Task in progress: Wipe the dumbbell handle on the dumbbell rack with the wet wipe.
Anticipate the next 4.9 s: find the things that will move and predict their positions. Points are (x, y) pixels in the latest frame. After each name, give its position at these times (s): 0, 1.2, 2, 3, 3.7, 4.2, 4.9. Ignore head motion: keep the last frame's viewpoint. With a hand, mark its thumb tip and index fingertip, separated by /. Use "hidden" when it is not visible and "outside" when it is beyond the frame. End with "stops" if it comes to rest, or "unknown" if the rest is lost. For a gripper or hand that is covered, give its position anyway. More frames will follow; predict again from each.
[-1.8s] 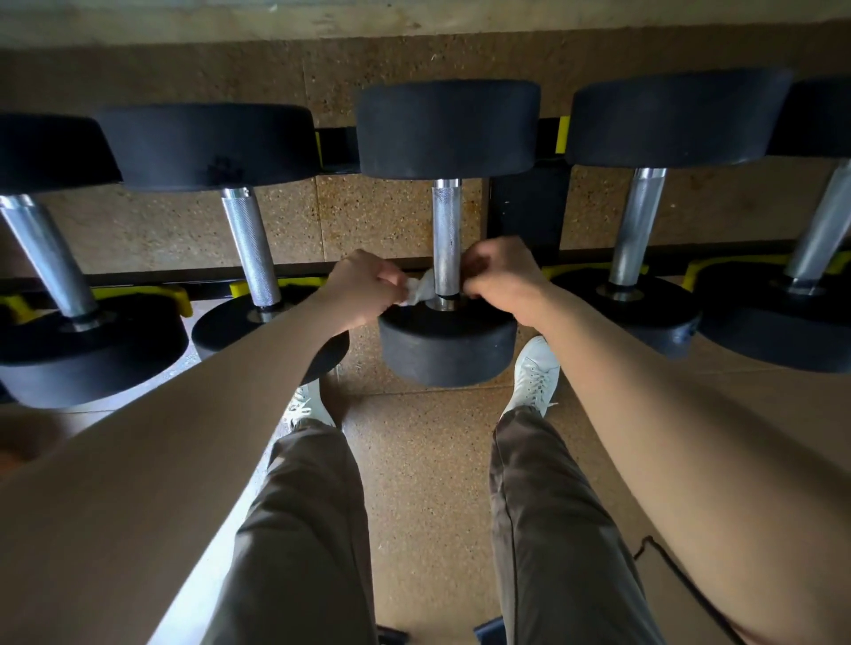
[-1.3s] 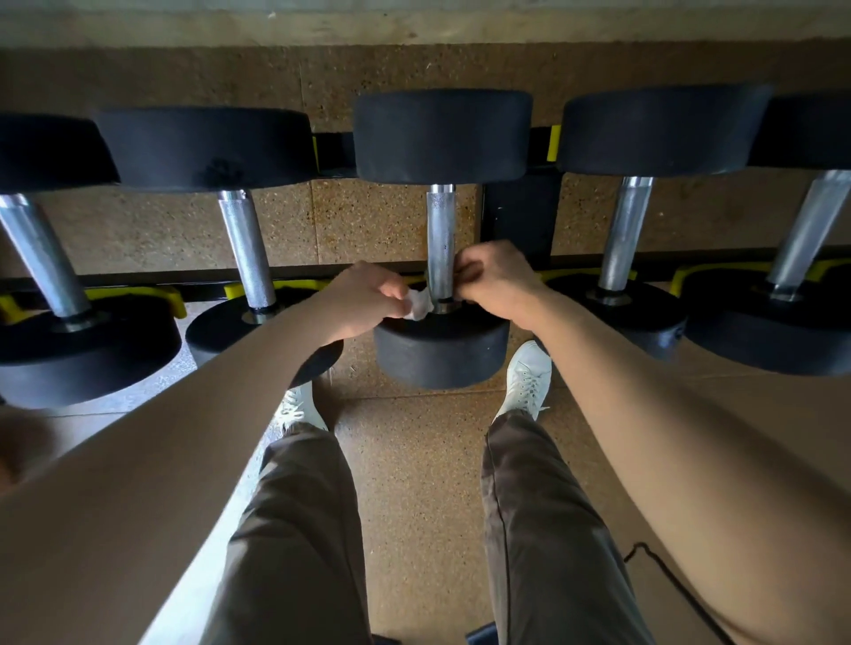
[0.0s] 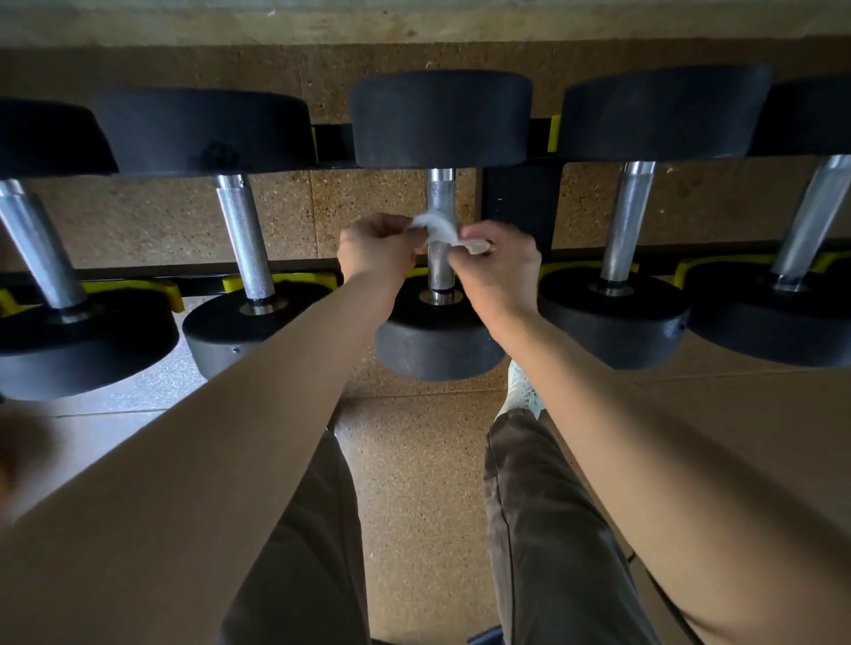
white wet wipe: (444, 231) (424, 189) (434, 260) (387, 283) (211, 249) (263, 191) (235, 198)
left hand: (421, 232)/(414, 226) (409, 273)/(431, 234) (437, 254)/(419, 252) (395, 280)/(382, 278) (171, 221)/(179, 237) (218, 250)/(217, 241) (227, 274)/(229, 251)
right hand: (455, 250)/(454, 243) (451, 193)/(441, 193) (454, 268)/(462, 228) (431, 277)/(432, 248) (225, 237)/(249, 224) (240, 182)/(267, 179) (237, 197)/(243, 185)

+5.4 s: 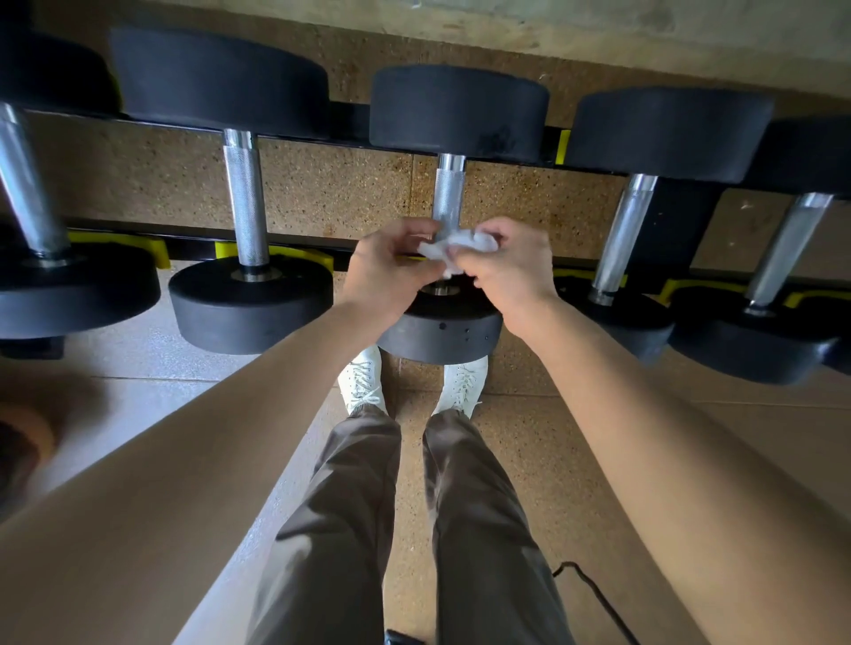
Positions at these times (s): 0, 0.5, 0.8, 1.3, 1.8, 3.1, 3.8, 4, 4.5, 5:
white wet wipe: (456, 246) (443, 174) (422, 256) (476, 255) (440, 165) (428, 274) (477, 180) (427, 183) (490, 175) (508, 206)
left hand: (445, 266)/(443, 232) (425, 157)/(429, 174) (421, 267)/(403, 286) (469, 271)/(441, 296) (388, 166)/(387, 170) (372, 249)/(360, 250) (423, 202)/(421, 156) (426, 203)/(418, 206) (421, 186)/(421, 171) (424, 227)/(433, 221)
right hand: (446, 252)/(464, 236) (449, 240)/(456, 210) (449, 262)/(453, 233) (471, 275)/(468, 264) (480, 179)/(480, 173) (468, 275)/(481, 274) (480, 181)/(468, 172) (481, 178)/(466, 170) (525, 188)/(521, 182) (533, 210)/(525, 195)

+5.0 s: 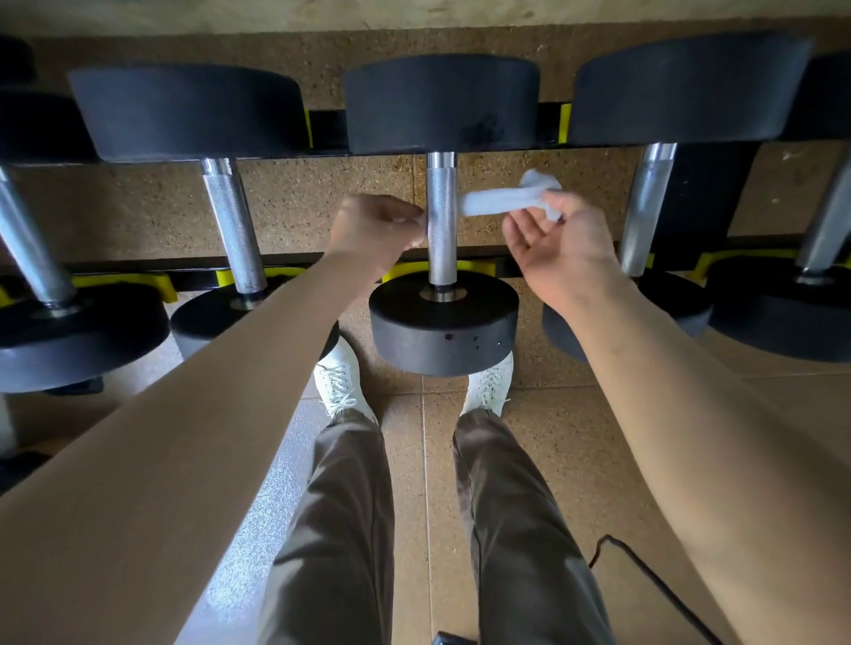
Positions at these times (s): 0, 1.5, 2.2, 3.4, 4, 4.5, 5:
white wet wipe: (508, 198) (474, 271) (416, 229) (433, 244) (440, 166) (434, 276) (262, 264)
left hand: (420, 231)/(428, 225) (419, 291)/(415, 304) (395, 227)/(409, 233) (412, 256)/(400, 254) (409, 159)/(400, 158) (405, 269)/(394, 265) (231, 257)/(221, 272)
right hand: (537, 199)/(526, 184) (498, 269)/(486, 266) (410, 260)/(412, 221) (465, 264)/(475, 253) (477, 161)/(483, 152) (469, 288)/(472, 280) (287, 292)/(282, 262)

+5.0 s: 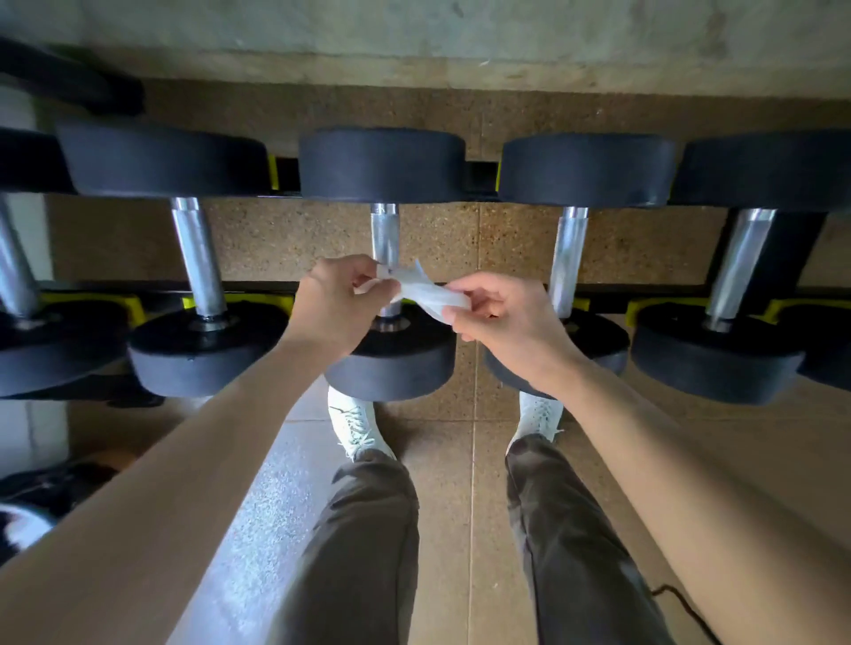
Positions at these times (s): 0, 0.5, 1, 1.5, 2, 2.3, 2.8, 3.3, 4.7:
white wet wipe: (423, 291) (362, 226) (377, 222) (378, 312) (374, 312) (379, 265) (390, 214) (481, 225) (365, 205)
left hand: (392, 283)/(380, 296) (332, 226)/(319, 243) (358, 224)/(351, 225) (360, 316)/(345, 313) (352, 301)/(343, 297) (343, 252)/(339, 260) (359, 206)/(358, 216) (342, 214)/(345, 210) (367, 223)/(357, 220)
right hand: (450, 317)/(445, 290) (397, 243)/(404, 230) (406, 234)/(409, 231) (408, 321)/(406, 311) (401, 319)/(402, 309) (409, 267)/(409, 260) (425, 218)/(431, 212) (497, 228)/(507, 234) (396, 215)/(405, 208)

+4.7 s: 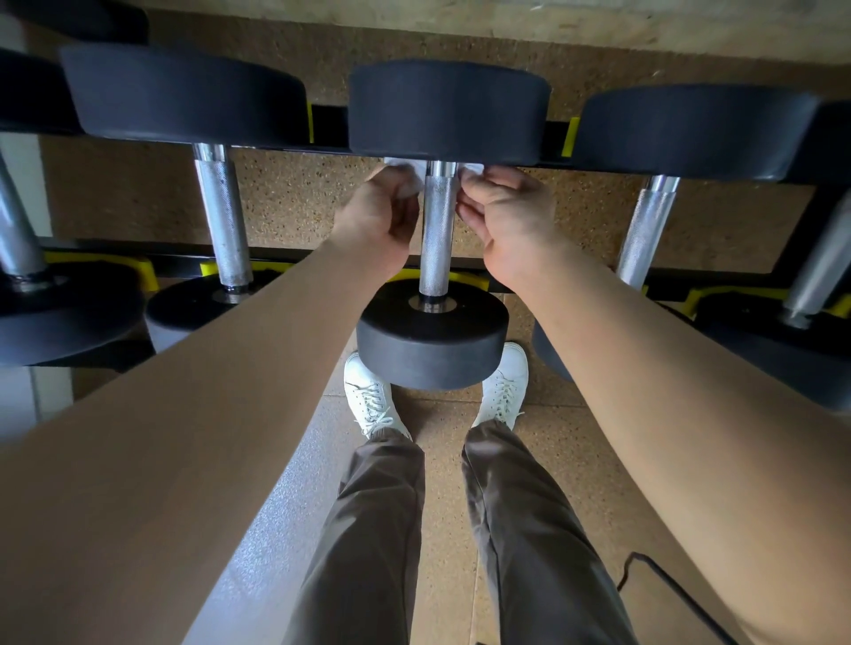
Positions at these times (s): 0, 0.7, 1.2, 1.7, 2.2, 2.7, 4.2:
white wet wipe: (420, 168) (408, 174) (412, 180) (416, 192) (459, 234) (465, 283) (307, 280)
left hand: (420, 190)/(409, 185) (390, 174)/(376, 172) (387, 169)/(369, 185) (367, 208)/(368, 204) (370, 243)/(376, 244) (390, 288)/(391, 292) (305, 289)/(293, 298)
right hand: (456, 181)/(466, 173) (455, 177)/(457, 178) (463, 181)/(471, 183) (475, 193)/(481, 192) (487, 250)/(489, 254) (483, 301)/(498, 302) (319, 285)/(315, 261)

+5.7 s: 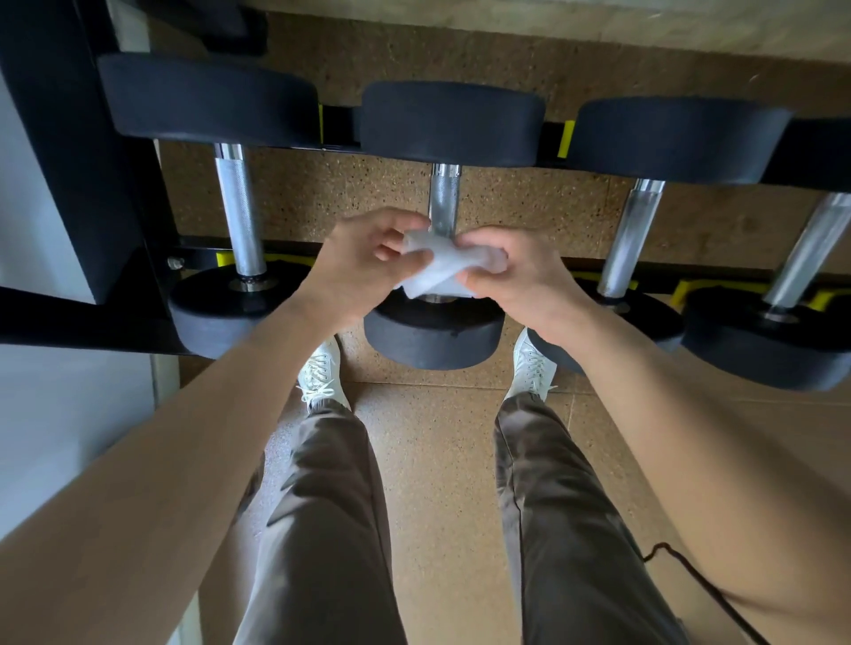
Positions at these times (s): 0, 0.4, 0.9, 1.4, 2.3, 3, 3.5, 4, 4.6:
white wet wipe: (447, 263) (434, 197) (453, 183) (449, 199) (423, 265) (455, 293) (456, 262) (497, 194) (417, 184)
left hand: (423, 257)/(426, 226) (406, 182)/(398, 197) (430, 172)/(414, 171) (419, 185)/(410, 185) (393, 244)/(391, 244) (428, 295)/(426, 290) (423, 251)/(418, 247) (404, 202)/(412, 201) (414, 169)/(402, 166)
right hand: (461, 275)/(453, 240) (461, 207)/(461, 203) (488, 178)/(489, 177) (488, 201)/(487, 195) (462, 276)/(461, 266) (492, 286)/(494, 278) (514, 249)/(506, 255) (521, 195)/(511, 184) (455, 178)/(451, 169)

